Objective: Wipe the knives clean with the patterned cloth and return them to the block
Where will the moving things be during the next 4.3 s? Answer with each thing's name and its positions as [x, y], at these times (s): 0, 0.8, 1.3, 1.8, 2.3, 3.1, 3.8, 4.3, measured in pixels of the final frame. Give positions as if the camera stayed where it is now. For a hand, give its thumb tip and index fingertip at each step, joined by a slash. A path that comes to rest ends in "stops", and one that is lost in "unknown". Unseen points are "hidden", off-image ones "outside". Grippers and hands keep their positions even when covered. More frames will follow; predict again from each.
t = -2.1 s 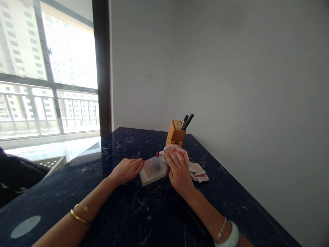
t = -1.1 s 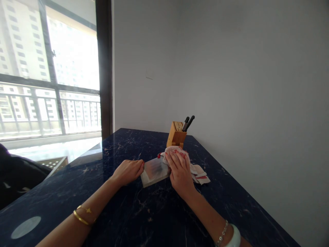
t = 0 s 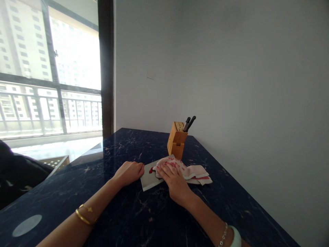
pink and white patterned cloth: [186, 171] [181, 174] [183, 176] [193, 174] [195, 175] [191, 174] [201, 174] [202, 175]
left hand: [145, 165]/[140, 172] [145, 167]/[139, 174] [145, 167]/[138, 174] [145, 166]/[138, 175] [142, 184]/[147, 174] [147, 185]/[153, 174] stops
right hand: [171, 184]/[158, 167] [170, 194]/[152, 178] [171, 195]/[153, 179] [179, 188]/[164, 170] [180, 188]/[165, 168] [169, 182]/[160, 167] [171, 171]/[172, 160] [170, 175]/[172, 163]

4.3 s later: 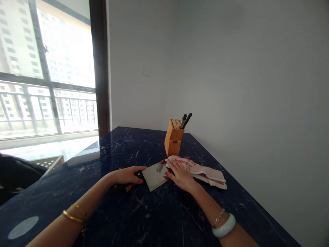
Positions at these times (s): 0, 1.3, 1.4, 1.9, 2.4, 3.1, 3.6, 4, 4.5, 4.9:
steel cleaver with black handle: [150, 176] [143, 175] [147, 178] [145, 177] [148, 176] [142, 174] [147, 177] [147, 177] [145, 174] [144, 173]
pink and white patterned cloth: [197, 171] [181, 176] [184, 175] [181, 173] [188, 173] [177, 169] [181, 168] [182, 167] [178, 168] [178, 166]
left hand: [144, 182]/[150, 170] [144, 183]/[149, 171] [144, 182]/[149, 171] [144, 182]/[149, 171] [143, 183]/[148, 171] [142, 181]/[148, 172] [142, 181]/[147, 172] [141, 182]/[145, 176] stops
right hand: [167, 172]/[168, 160] [154, 180]/[149, 171] [156, 179]/[154, 167] [153, 185]/[151, 170] [160, 178]/[161, 165] [151, 187]/[149, 171] [154, 183]/[153, 168] [155, 186]/[155, 167] [151, 195]/[151, 172] [153, 190]/[151, 168]

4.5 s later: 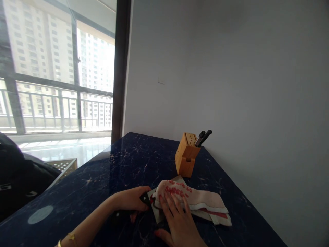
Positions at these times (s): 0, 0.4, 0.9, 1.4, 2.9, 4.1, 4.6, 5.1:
pink and white patterned cloth: [193, 200] [193, 197] [194, 193] [192, 194] [207, 192] [195, 208] [198, 208] [198, 213]
left hand: [146, 211]/[152, 201] [146, 209]/[151, 200] [149, 208]/[152, 199] [146, 207]/[151, 199] [147, 209]/[153, 200] [147, 209]/[153, 201] [153, 211]/[158, 203] [154, 213]/[160, 202]
right hand: [158, 233]/[160, 198] [161, 226]/[160, 195] [166, 220]/[164, 192] [163, 219]/[161, 192] [176, 193]/[174, 179] [163, 213]/[158, 200] [166, 205]/[164, 201] [165, 201]/[161, 202]

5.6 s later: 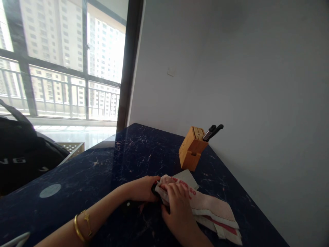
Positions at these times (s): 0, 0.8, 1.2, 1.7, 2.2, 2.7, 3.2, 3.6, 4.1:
left hand: [157, 201]/[165, 188] [157, 201]/[169, 174] [157, 202]/[167, 169] [157, 201]/[168, 169] stops
right hand: [165, 203]/[161, 188] [169, 191]/[162, 187] [169, 191]/[163, 189] [168, 190]/[161, 186] [168, 189]/[162, 185] [169, 190]/[161, 186] [170, 193]/[162, 190] [167, 190]/[160, 187] [167, 190]/[161, 186]

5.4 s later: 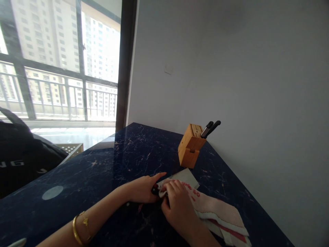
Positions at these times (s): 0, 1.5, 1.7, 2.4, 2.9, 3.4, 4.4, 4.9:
steel cleaver with black handle: [159, 187] [165, 184] [163, 171] [156, 169] [157, 171] [160, 176] [163, 184] [164, 185]
pink and white patterned cloth: [206, 208] [231, 210] [232, 211] [232, 213] [237, 216] [232, 213] [225, 211] [224, 211]
left hand: [157, 199]/[167, 172] [155, 193]/[159, 184] [154, 181]/[155, 175] [151, 177]/[152, 163] [151, 177]/[139, 177] [157, 187]/[144, 184] [159, 183]/[151, 188] [159, 183]/[151, 189]
right hand: [168, 198]/[163, 193] [198, 181]/[194, 167] [202, 179]/[203, 164] [200, 182]/[199, 166] [204, 180]/[197, 175] [199, 183]/[193, 177] [184, 190]/[175, 183] [184, 192]/[175, 184]

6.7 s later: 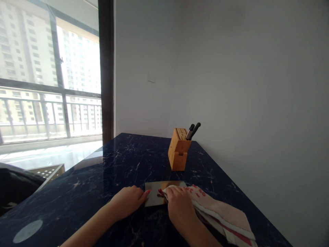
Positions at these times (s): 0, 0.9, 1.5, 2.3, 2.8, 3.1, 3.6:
pink and white patterned cloth: [212, 210] [210, 209] [210, 209] [205, 207] [199, 206] [199, 205] [202, 208]
left hand: [148, 192]/[140, 201] [149, 191]/[140, 202] [149, 191]/[139, 202] [147, 192]/[142, 198] [146, 193]/[144, 197] [146, 193]/[144, 197] [146, 194]/[148, 194]
right hand: [172, 197]/[165, 196] [170, 198]/[163, 190] [171, 197]/[163, 190] [162, 195]/[159, 186] [152, 201]/[152, 189] [152, 200]/[153, 192] [156, 193]/[161, 181]

